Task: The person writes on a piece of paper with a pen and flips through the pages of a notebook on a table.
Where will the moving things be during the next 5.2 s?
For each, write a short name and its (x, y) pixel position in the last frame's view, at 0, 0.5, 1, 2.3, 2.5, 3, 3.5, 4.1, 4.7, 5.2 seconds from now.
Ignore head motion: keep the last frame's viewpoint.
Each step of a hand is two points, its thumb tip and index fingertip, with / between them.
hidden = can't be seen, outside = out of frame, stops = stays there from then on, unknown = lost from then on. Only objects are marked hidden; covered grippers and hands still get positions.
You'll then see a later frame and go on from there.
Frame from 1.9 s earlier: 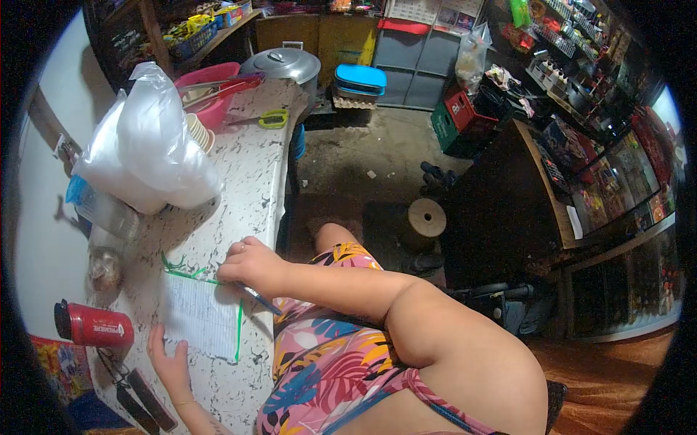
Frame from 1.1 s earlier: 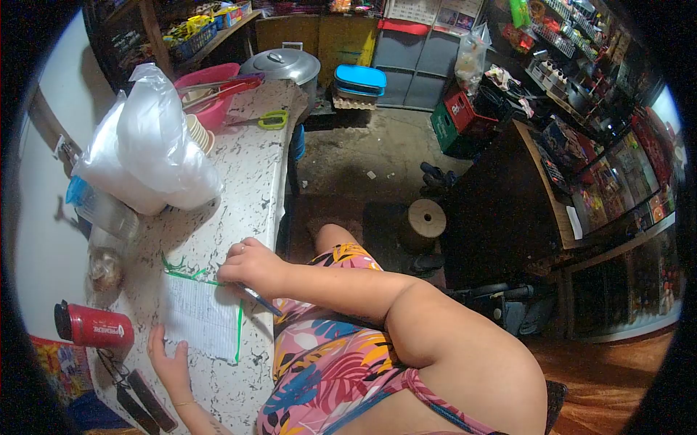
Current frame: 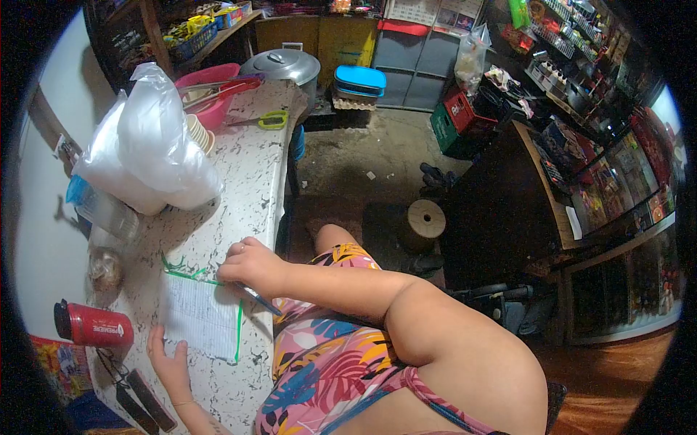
blue ballpoint pen: (260, 299) (260, 299) (259, 298) (262, 303) (261, 296) (240, 306) (259, 336) (249, 307) (247, 304) (253, 287)
left hand: (181, 348)/(159, 328) (180, 348)/(159, 328) (180, 348)/(159, 328) (182, 349)/(160, 328) (181, 347)/(157, 328) (180, 346)/(156, 331) (175, 345)/(152, 331) (172, 345)/(159, 339) (160, 340)/(156, 340) (157, 340)/(151, 337)

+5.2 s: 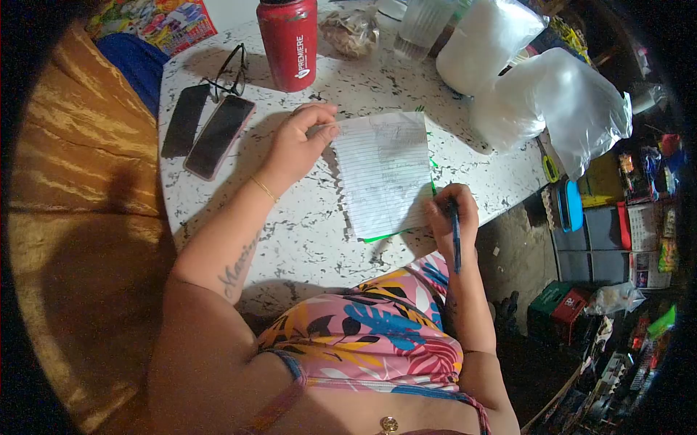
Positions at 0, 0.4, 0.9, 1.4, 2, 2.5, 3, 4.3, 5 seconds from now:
blue ballpoint pen: (455, 234) (449, 230) (445, 232) (443, 232) (421, 251) (406, 272) (500, 247) (503, 238) (443, 268)
loose lined sheet of paper: (383, 174) (393, 170) (390, 169) (390, 170) (362, 189) (286, 186) (294, 210) stops
green notebook: (381, 236) (381, 236) (381, 236) (381, 236) (381, 236) (396, 172) (424, 189) (435, 189) (456, 199)
left hand: (332, 132)/(333, 123) (345, 154)/(355, 122) (342, 164)/(350, 143) (342, 164)/(349, 147) (346, 152)/(351, 112) (281, 130)/(296, 110) (353, 177)/(362, 159) (358, 169)/(366, 147) (364, 182)/(366, 170)
right hand: (428, 203)/(443, 197) (434, 196)/(445, 195) (432, 202)/(442, 194) (431, 202)/(440, 195) (414, 224)/(412, 216) (392, 241)/(394, 220) (480, 200)/(480, 197) (501, 208)/(501, 201) (430, 249)/(441, 226)

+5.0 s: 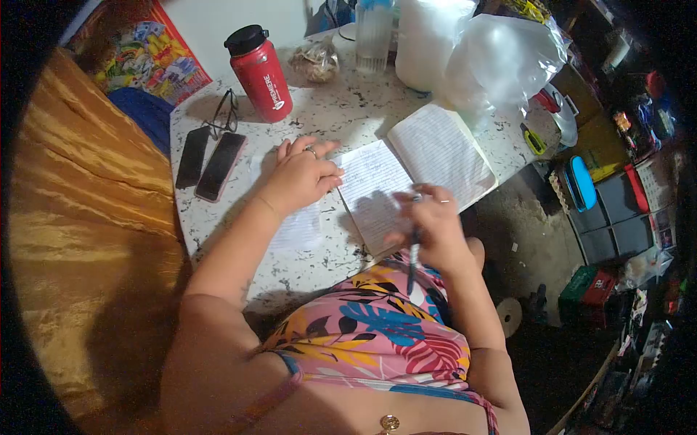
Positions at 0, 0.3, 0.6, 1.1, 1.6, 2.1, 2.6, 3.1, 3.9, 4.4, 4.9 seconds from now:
blue ballpoint pen: (415, 246) (399, 271) (399, 267) (392, 250) (393, 247) (408, 247) (404, 248) (402, 247) (501, 222) (464, 213) (452, 214)
loose lined sheet of paper: (294, 221) (288, 202) (290, 209) (293, 201) (296, 193) (289, 191) stops
green notebook: (414, 179) (410, 181) (407, 180) (399, 170) stops
left hand: (336, 183)/(337, 173) (310, 157)/(314, 142) (300, 185)/(301, 172) (295, 199)/(294, 180) (296, 190)/(296, 173) (265, 164)/(254, 146) (264, 165)/(245, 151) (265, 167)/(253, 154) stops
right hand: (401, 230)/(403, 205) (389, 248)/(378, 229) (379, 248)/(379, 232) (379, 226)/(370, 209) (367, 236)/(373, 215) (382, 224)/(386, 213) (382, 231)/(383, 218) (387, 224)/(383, 216) (501, 192)/(505, 191) (457, 185)/(479, 188) (448, 189)/(469, 193)

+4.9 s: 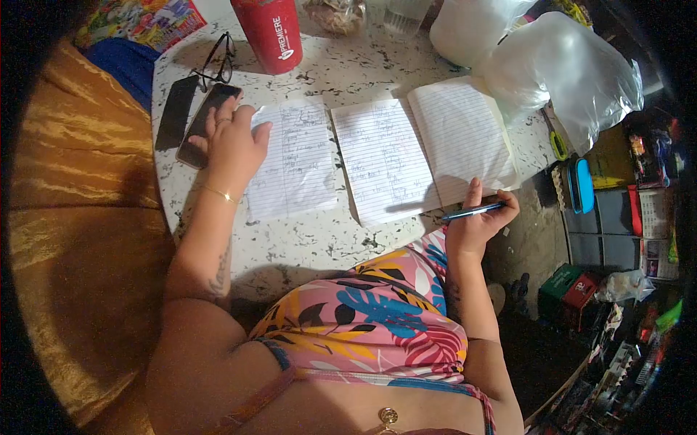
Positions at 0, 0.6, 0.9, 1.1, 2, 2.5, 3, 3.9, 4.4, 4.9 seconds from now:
blue ballpoint pen: (474, 211) (468, 211) (473, 219) (480, 227) (496, 228) (491, 219) (468, 232) (424, 227) stops
green notebook: (425, 150) (423, 149) (420, 149) (420, 149) (424, 150) (425, 149) (422, 150) (383, 159) stops
right hand: (474, 183)/(495, 192) (468, 179)/(491, 186) (478, 183)/(494, 189) (492, 186)/(499, 189) (504, 190)/(504, 193) (485, 184)/(502, 191) (465, 188)/(488, 197) (400, 213)/(434, 190) (399, 211)/(429, 192) (404, 208)/(429, 192)

